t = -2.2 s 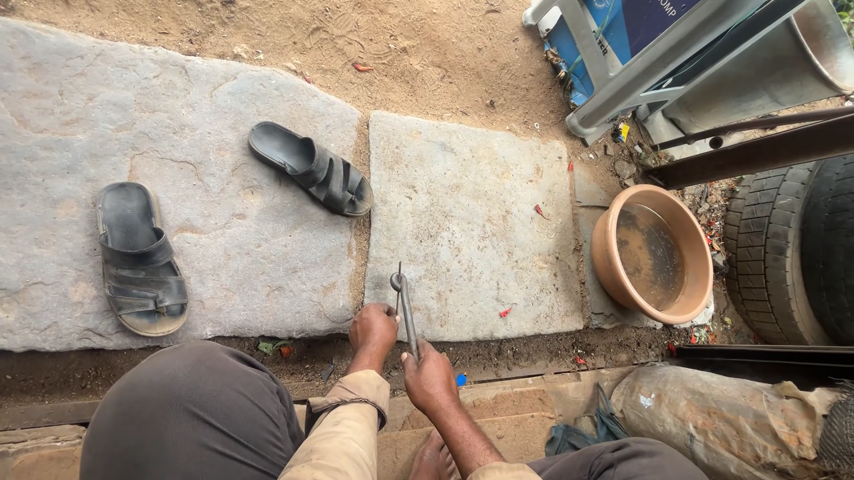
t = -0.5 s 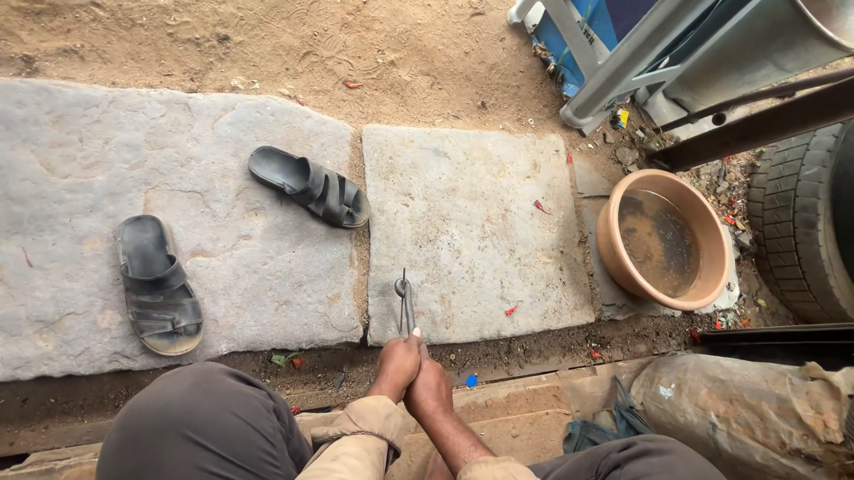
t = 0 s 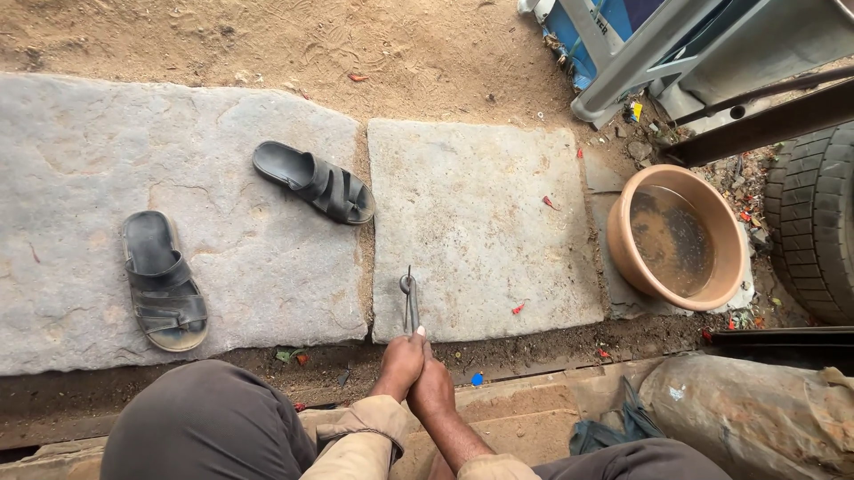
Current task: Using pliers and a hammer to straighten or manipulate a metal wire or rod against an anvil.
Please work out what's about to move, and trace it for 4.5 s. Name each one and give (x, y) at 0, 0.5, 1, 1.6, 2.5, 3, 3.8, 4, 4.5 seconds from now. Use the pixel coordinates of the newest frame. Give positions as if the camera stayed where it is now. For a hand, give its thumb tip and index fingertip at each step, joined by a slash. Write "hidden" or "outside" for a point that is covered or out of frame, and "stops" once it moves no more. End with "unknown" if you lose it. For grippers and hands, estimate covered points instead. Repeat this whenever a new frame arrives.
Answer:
long dark metal pliers: (414, 325) (433, 342) (441, 373) (489, 384) (439, 348) (479, 366) (472, 367) (472, 358) (479, 351)
thin metal rod: (408, 297) (411, 302) (383, 294) (331, 243) (368, 303) (402, 277) (420, 285) stops
left hand: (421, 330)/(423, 349) (386, 315)/(377, 305) (364, 287)/(372, 279) (308, 237)/(309, 234) (361, 275)/(364, 272) (406, 292)/(395, 277) (421, 306)/(417, 283) (424, 307)/(421, 285) (418, 308)/(414, 296)
right hand: (412, 356)/(420, 345) (428, 359)/(425, 360) (439, 386)/(425, 379) (489, 396)/(465, 379) (435, 383)/(437, 374) (472, 401)/(467, 389) (462, 400)/(455, 392) (460, 392)/(457, 386) (471, 367)/(466, 381)

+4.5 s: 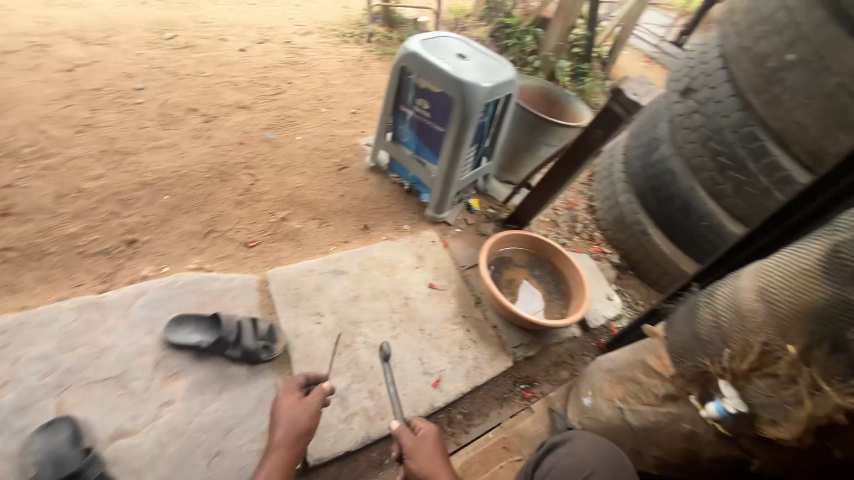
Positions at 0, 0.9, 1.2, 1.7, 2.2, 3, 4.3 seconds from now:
long dark metal pliers: (396, 407) (392, 412) (391, 414) (388, 416) (387, 415) (380, 423) (385, 426)
right hand: (393, 423)/(395, 438) (385, 427)/(380, 424) (384, 428)/(380, 426) (382, 434)/(381, 425) (384, 435)/(380, 428) (379, 446)/(378, 442) (381, 440)/(376, 440)

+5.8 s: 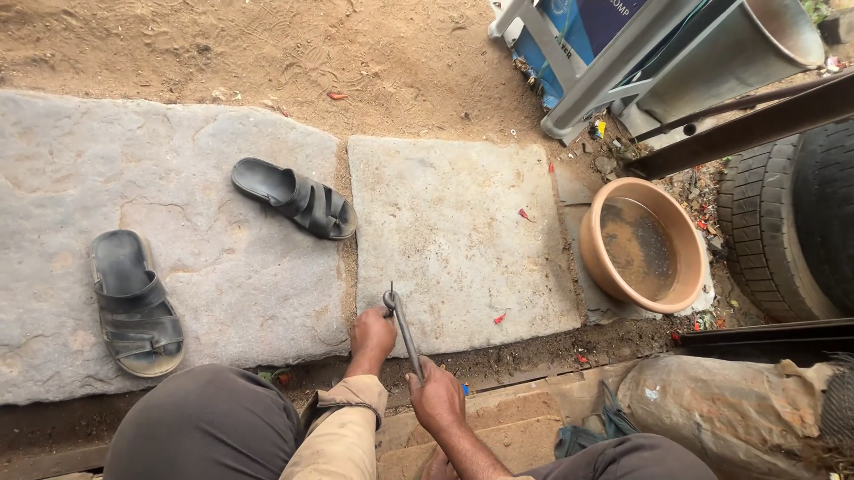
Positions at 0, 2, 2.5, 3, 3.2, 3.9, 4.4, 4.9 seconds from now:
long dark metal pliers: (411, 349) hidden hidden hidden (521, 337) (534, 401) (512, 394) (508, 400)
thin metal rod: (392, 308) (389, 317) (395, 313) (410, 309) (436, 305) (470, 360) stops
left hand: (388, 319)/(390, 312) (388, 320)/(386, 317) (393, 315)/(389, 313) (408, 316)/(401, 315) (436, 322)/(427, 314) (473, 371)/(474, 338) (466, 359)/(467, 330) (475, 367)/(470, 332)

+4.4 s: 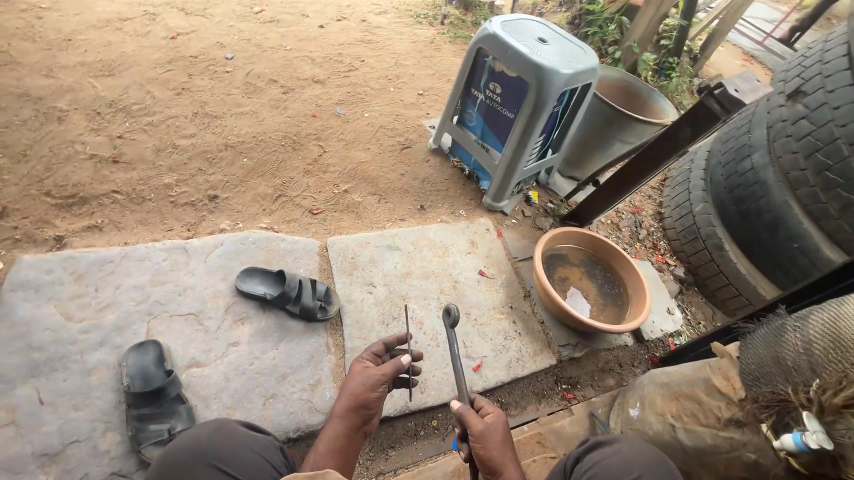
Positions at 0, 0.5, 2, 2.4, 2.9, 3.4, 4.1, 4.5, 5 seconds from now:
long dark metal pliers: (462, 388) (458, 392) (450, 391) (429, 395) (425, 397) (404, 393) (397, 376) stops
thin metal rod: (408, 353) (409, 352) (402, 350) (391, 346) (394, 352) (382, 365) stops
left hand: (407, 357)/(409, 339) (411, 357)/(409, 337) (401, 363)/(400, 350) (391, 360)/(390, 350) (396, 366)/(395, 357) (385, 369)/(385, 364) stops
right hand: (454, 403)/(457, 415) (451, 404)/(454, 416) (449, 413)/(442, 404) (437, 427)/(432, 420) (430, 432)/(430, 422) (408, 415)/(413, 412) (401, 398)/(407, 392) (401, 400)/(408, 395) (401, 405)/(410, 390)

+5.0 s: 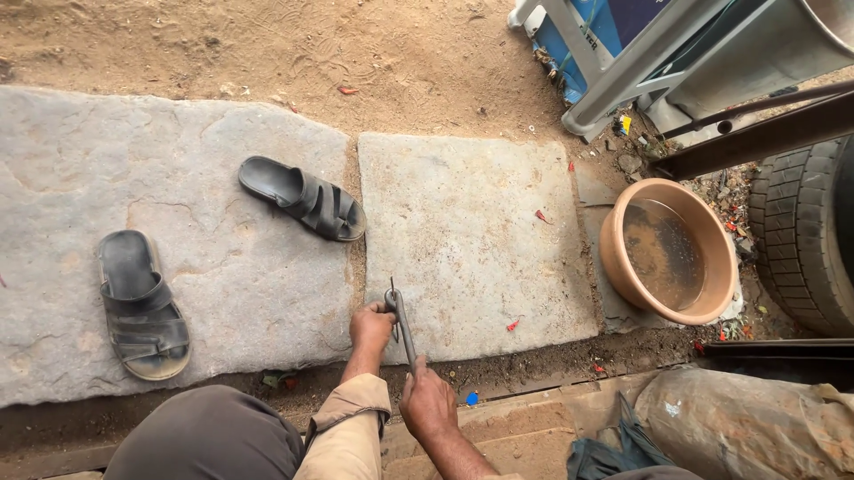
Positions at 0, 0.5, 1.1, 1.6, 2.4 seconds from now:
long dark metal pliers: (408, 345) (411, 344) (526, 345) (503, 407) (490, 423)
thin metal rod: (395, 311) (398, 310) (420, 293) (434, 355) (423, 338)
left hand: (393, 317)/(394, 311) (395, 317)/(396, 311) (423, 304)/(419, 294) (437, 370)/(441, 345) (423, 346)/(433, 332)
right hand: (412, 377)/(424, 358) (412, 379)/(424, 360) (511, 369)/(506, 356) (491, 425)/(482, 411) (480, 436)/(470, 430)

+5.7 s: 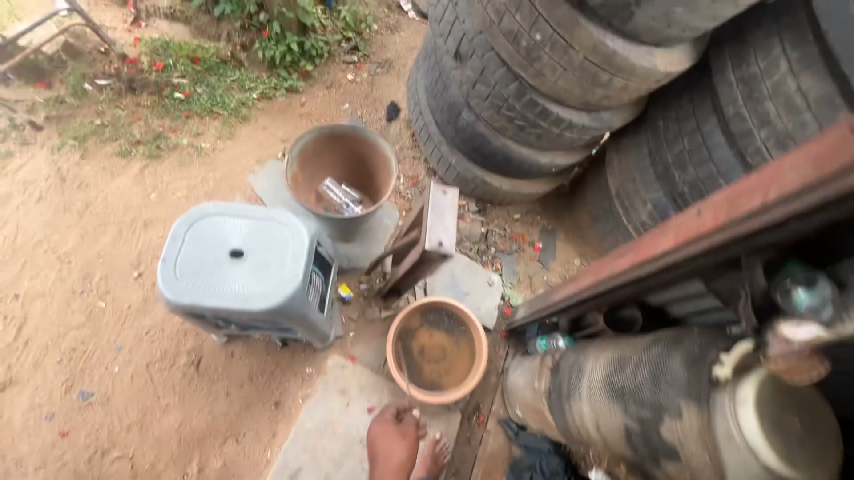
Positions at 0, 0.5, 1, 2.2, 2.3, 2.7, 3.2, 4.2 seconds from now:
thin metal rod: (408, 396) (411, 260) (419, 237) (416, 228) (415, 229) (413, 230) (415, 228) (403, 223)
left hand: (411, 407)/(411, 408) (411, 264)/(414, 261) (419, 256)/(421, 261) (415, 250)/(417, 261) (414, 250)/(417, 261) (411, 249)/(415, 262) (410, 247)/(415, 262) (392, 233)/(389, 240)

